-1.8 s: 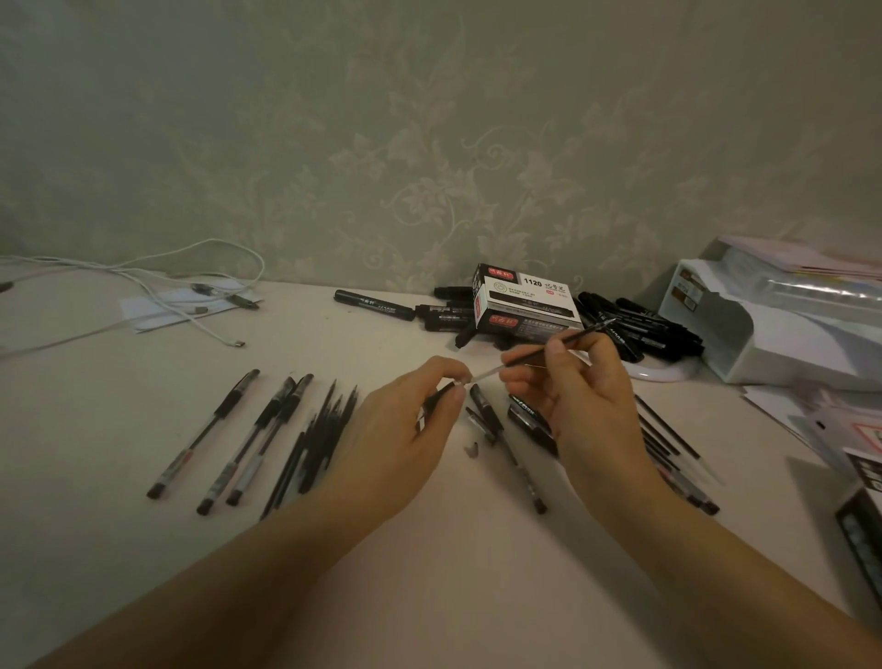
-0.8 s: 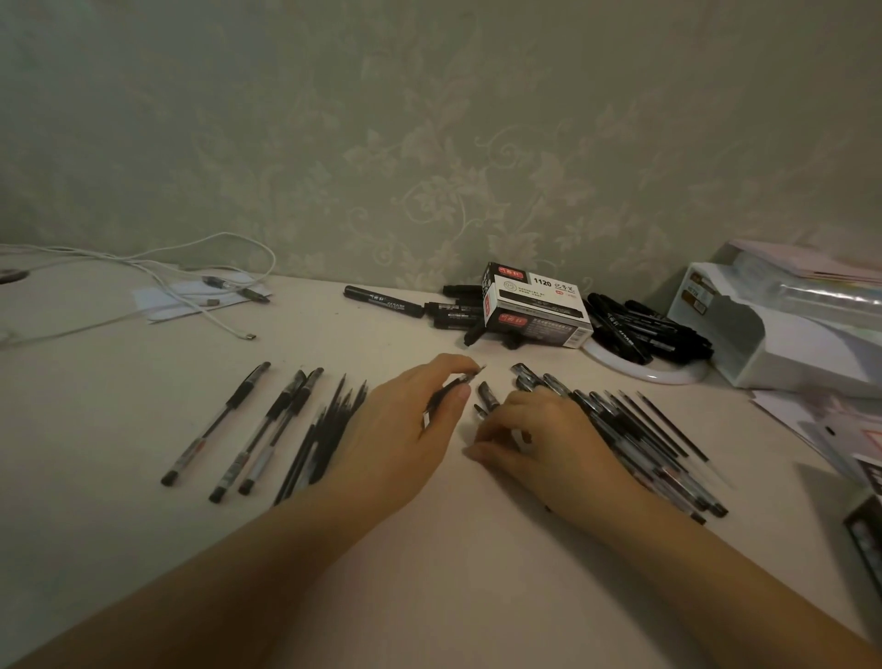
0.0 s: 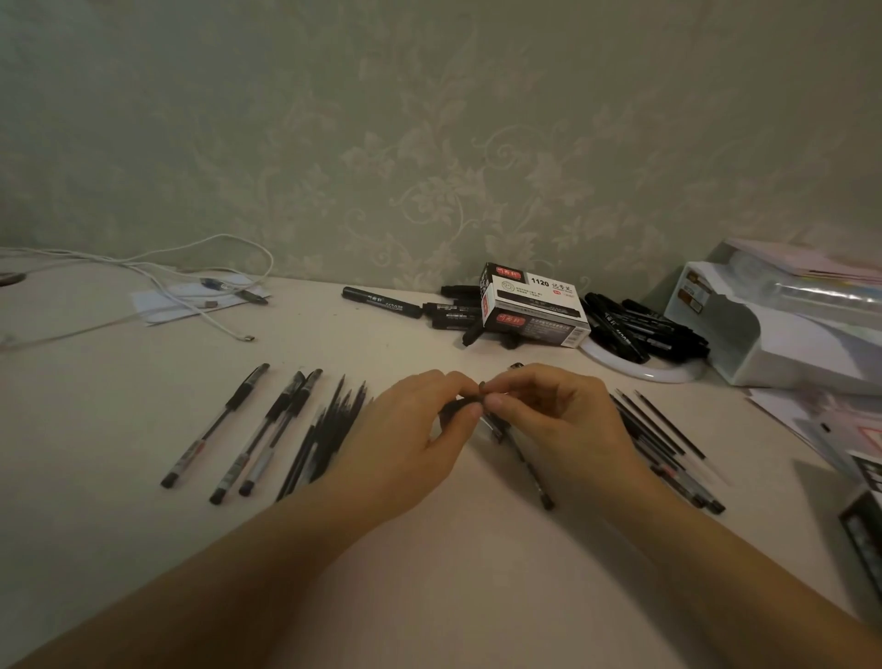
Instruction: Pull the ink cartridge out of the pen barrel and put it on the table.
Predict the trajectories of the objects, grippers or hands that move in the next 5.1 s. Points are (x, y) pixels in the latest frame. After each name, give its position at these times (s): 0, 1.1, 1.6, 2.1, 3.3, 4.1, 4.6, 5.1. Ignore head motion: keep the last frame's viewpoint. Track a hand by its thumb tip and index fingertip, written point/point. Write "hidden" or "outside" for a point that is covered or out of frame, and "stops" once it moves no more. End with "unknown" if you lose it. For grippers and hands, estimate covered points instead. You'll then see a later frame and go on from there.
clear gel pen with black grip: (456, 406) (463, 412) (465, 409) (467, 406) (432, 406) (464, 417) (350, 356) (302, 393)
clear gel pen with black grip: (520, 454) (520, 454) (520, 454) (520, 454) (520, 454) (520, 454) (520, 454) (508, 426)
clear pen cap with black clip: (492, 428) (492, 428) (492, 428) (492, 428) (487, 404) (491, 422) hidden hidden
small silver pen tip cone: (482, 396) (490, 406) (491, 405) (490, 403) (464, 402) hidden hidden hidden
left hand: (480, 402)/(489, 400) (487, 411)/(494, 401) (487, 409)/(493, 401) (488, 406)/(489, 396) (452, 400)/(456, 400) (480, 413)/(473, 414) (357, 347)/(347, 348) (290, 375)/(266, 384)
right hand: (482, 399)/(480, 387) (498, 393)/(495, 430) (498, 392)/(491, 417) (497, 385)/(486, 414) (501, 405)/(492, 401) (491, 417)/(483, 407) (500, 399)/(515, 390) (501, 420)/(524, 432)

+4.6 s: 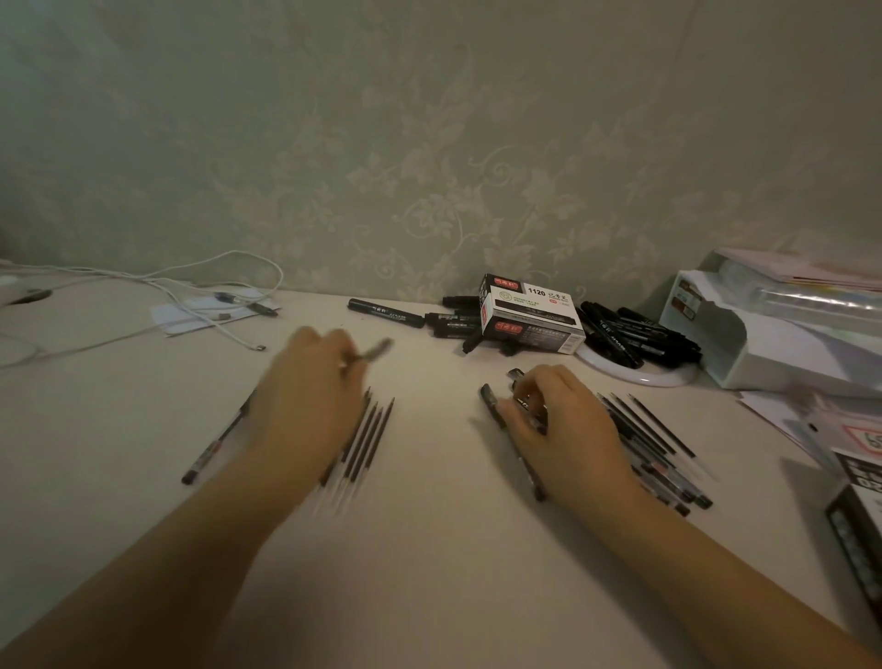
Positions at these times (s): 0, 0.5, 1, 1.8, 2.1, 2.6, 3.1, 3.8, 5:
clear gel pen with black grip: (356, 360) (311, 395) (268, 429) stops
clear gel pen with black grip: (510, 440) (499, 420) (457, 433) (461, 411) (458, 414) (439, 398) (454, 409) (448, 413) (445, 415)
clear pen cap with black clip: hidden hidden hidden hidden (474, 408) (463, 430) (469, 423) stops
small silver pen tip cone: hidden hidden hidden hidden hidden (464, 388) (477, 406) stops
left hand: (361, 353)/(353, 355) (299, 381)/(276, 390) (461, 384)/(472, 407) (482, 410)/(457, 440) (488, 406)/(450, 448) (462, 396)/(442, 394) (474, 410)/(464, 411) (475, 417)/(465, 408) (472, 415)/(471, 410)
right hand: (497, 400)/(510, 392) (498, 421)/(520, 432) (448, 421)/(458, 443) (477, 401)/(477, 423) (482, 394)/(480, 422) (480, 427)/(473, 423) (489, 392)/(475, 399) (478, 406)/(476, 395) (479, 405)/(477, 400)

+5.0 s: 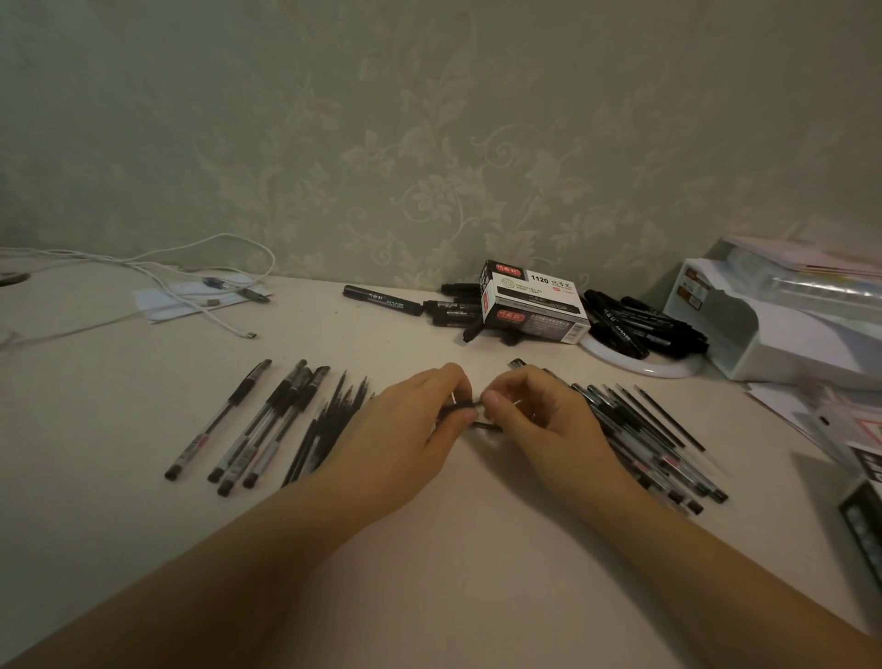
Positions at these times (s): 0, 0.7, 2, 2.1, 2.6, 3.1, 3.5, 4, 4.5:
clear gel pen with black grip: (453, 408) (457, 398) (438, 386) (434, 383) (409, 382) (372, 388) (402, 404) (439, 426) (458, 393)
thin black ink cartridge: hidden (482, 393) (605, 331) (601, 340) hidden hidden hidden hidden hidden
thin black ink cartridge: hidden hidden hidden hidden hidden (407, 446) (451, 436) (460, 422) (505, 374)
small silver pen tip cone: (480, 403) (485, 412) (482, 430) stops
left hand: (475, 407)/(475, 402) (460, 397)/(487, 379) (456, 378)/(471, 343) (448, 375)/(461, 352) (428, 370)/(428, 354) (391, 377)/(360, 388) (494, 442)/(456, 417) (449, 416)/(427, 419) (484, 392)/(471, 398)
right hand: (482, 396)/(481, 391) (492, 416)/(479, 412) (614, 319)/(605, 315) (585, 332)/(578, 332) (556, 383)/(558, 372) (526, 387)/(517, 379) (506, 394)/(498, 382) (502, 400)/(494, 394) (495, 379)/(482, 388)

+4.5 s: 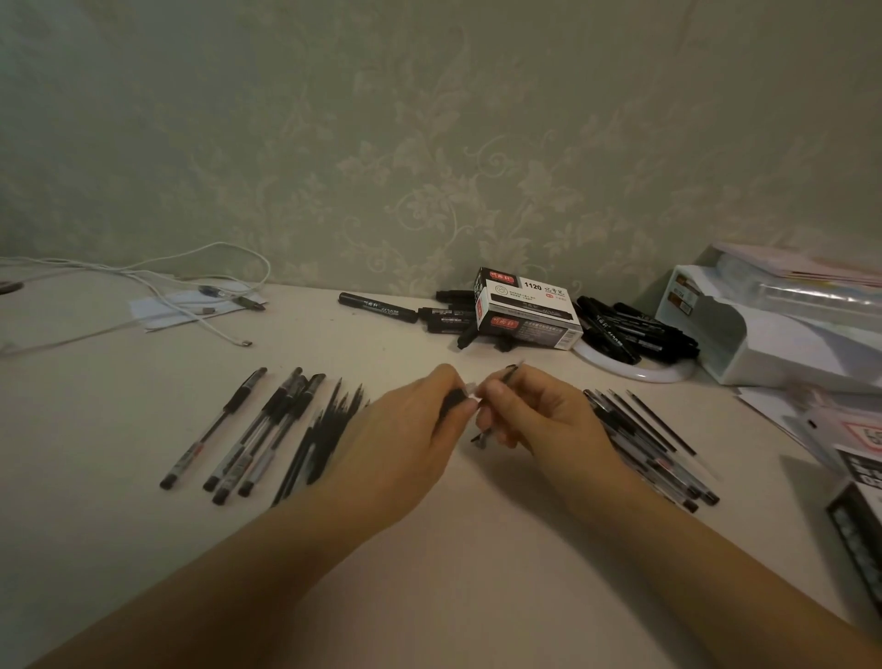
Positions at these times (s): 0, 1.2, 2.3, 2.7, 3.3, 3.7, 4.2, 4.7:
clear gel pen with black grip: (452, 400) (432, 403) (437, 409) (441, 410) (462, 408) (457, 409) stops
thin black ink cartridge: (499, 381) (467, 385) hidden hidden hidden hidden hidden hidden
small silver pen tip cone: (480, 444) (468, 443) (482, 398) (478, 402) (477, 406) (482, 403) hidden hidden
left hand: (478, 398)/(465, 405) (461, 390)/(476, 368) (466, 400)/(482, 396) (473, 403)/(475, 395) (464, 402)/(472, 429) (477, 415)/(482, 402) (477, 411)/(482, 400) (473, 408)/(477, 399)
right hand: (488, 386)/(476, 394) (466, 445)/(469, 433) (483, 405)/(482, 393) (480, 408)/(473, 392) (480, 407)/(473, 396) (486, 392)/(485, 420) (486, 391)/(487, 430) (479, 398)/(474, 420)

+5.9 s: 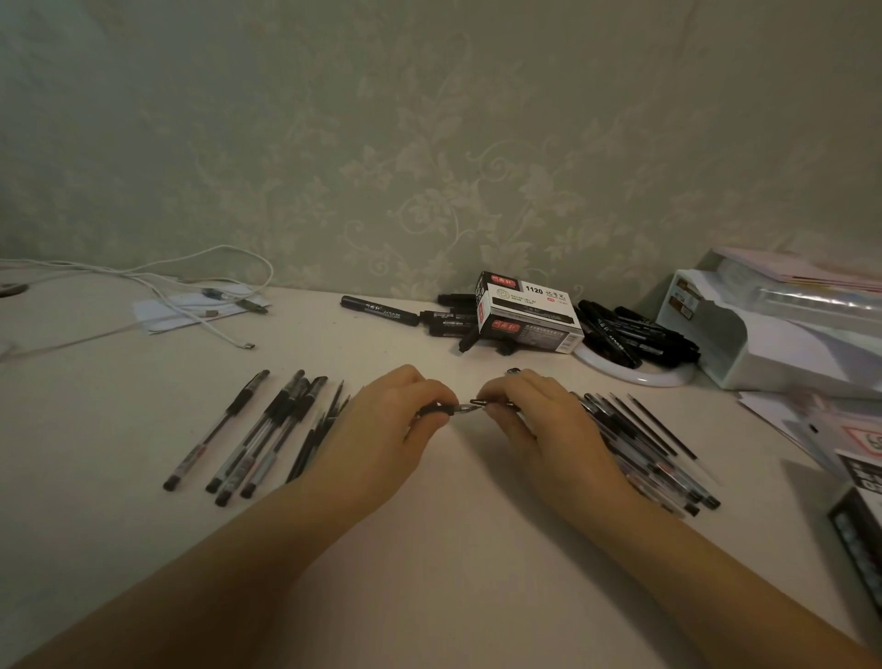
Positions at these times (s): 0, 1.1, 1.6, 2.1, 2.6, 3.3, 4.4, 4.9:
clear gel pen with black grip: (436, 408) (452, 411) (340, 352) (298, 392) (255, 432) stops
clear gel pen with black grip: hidden hidden (528, 434) (517, 423) (520, 467) (459, 401) (449, 413) (460, 409)
clear pen cap with black clip: (491, 404) (473, 413) hidden hidden hidden hidden hidden hidden
left hand: (447, 405)/(461, 393) (467, 413)/(469, 405) (345, 349)/(333, 351) (264, 385)/(252, 384) (494, 401)/(494, 411) (487, 400)/(478, 406) (469, 413)/(467, 408) (471, 400)/(476, 404)
right hand: (488, 405)/(478, 402) (472, 414)/(473, 410) (516, 375)/(518, 355) (499, 414)/(520, 417) (498, 383)/(490, 380) (487, 387)/(482, 400) (480, 400)/(472, 418) (478, 407)/(470, 414)

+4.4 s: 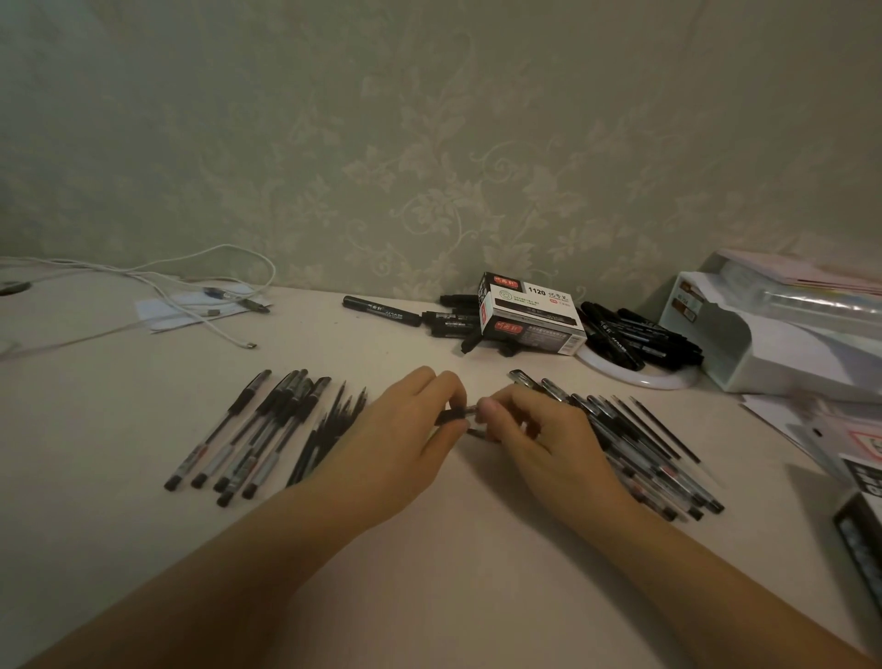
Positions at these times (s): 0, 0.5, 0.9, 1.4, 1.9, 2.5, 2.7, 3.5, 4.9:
clear gel pen with black grip: (452, 415) (463, 410) (463, 410) (458, 411) (457, 406) (460, 404) (460, 400) (460, 391) (365, 398)
thin black ink cartridge: hidden hidden hidden hidden (478, 402) (480, 400) (481, 393) (516, 370) (640, 413)
small silver pen tip cone: (473, 410) (479, 410) (480, 409) (487, 407) (504, 394) (491, 423) (498, 432) stops
left hand: (472, 415)/(470, 409) (474, 402)/(479, 406) (472, 406)/(476, 408) (473, 408)/(479, 406) (467, 402)/(484, 394) (457, 399)/(486, 381) (454, 395)/(488, 374) (460, 390)/(486, 369) (385, 409)/(353, 414)
right hand: (483, 402)/(475, 419) (481, 409)/(473, 416) (487, 401)/(478, 416) (475, 413)/(476, 399) (501, 394)/(501, 385) (495, 422)/(480, 418) (495, 410)/(485, 407) (518, 366)/(505, 361) (507, 396)/(503, 395)

